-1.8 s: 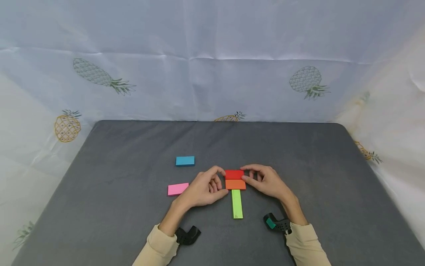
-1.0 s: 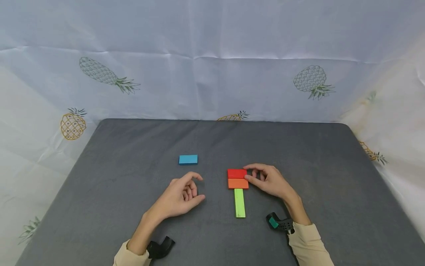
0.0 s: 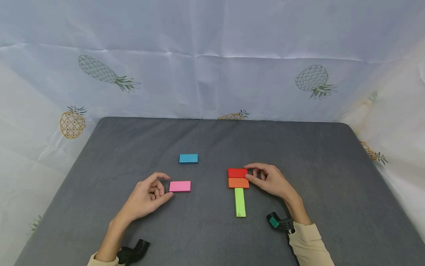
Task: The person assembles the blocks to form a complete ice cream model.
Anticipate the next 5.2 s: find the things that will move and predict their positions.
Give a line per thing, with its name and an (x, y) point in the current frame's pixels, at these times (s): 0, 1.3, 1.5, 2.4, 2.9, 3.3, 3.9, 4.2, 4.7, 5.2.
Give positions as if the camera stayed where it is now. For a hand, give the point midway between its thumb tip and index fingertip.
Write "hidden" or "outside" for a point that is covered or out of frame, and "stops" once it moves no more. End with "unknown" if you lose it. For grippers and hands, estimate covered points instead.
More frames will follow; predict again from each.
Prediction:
pink block: (180, 186) (180, 186) (182, 185) (208, 167) (217, 163) (222, 162) (224, 162) (225, 163) (229, 163) (234, 163)
left hand: (169, 190) (176, 192) (178, 191) (204, 172) (214, 167) (218, 167) (218, 164) (218, 165) (223, 165) (228, 164)

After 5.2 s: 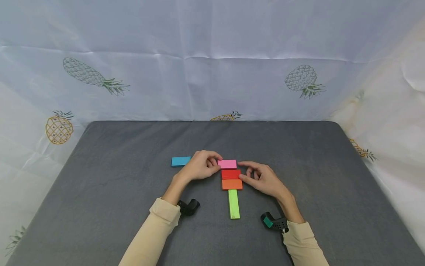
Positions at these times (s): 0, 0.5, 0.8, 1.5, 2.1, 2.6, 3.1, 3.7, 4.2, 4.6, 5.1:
left hand: (221, 166) (223, 165) (224, 166) (223, 166) (224, 166) (223, 166) (223, 166) (202, 157) (184, 154) (172, 156) (171, 160)

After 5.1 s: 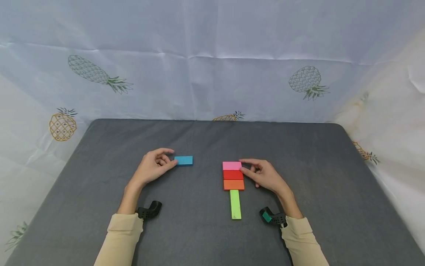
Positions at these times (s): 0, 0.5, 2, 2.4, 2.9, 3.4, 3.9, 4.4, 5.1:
blue block: (183, 160) (183, 160) (186, 157) (194, 156) (208, 155) (216, 156) (220, 156) (223, 157) (223, 157)
left hand: (174, 159) (175, 162) (180, 161) (188, 159) (202, 158) (211, 158) (215, 159) stops

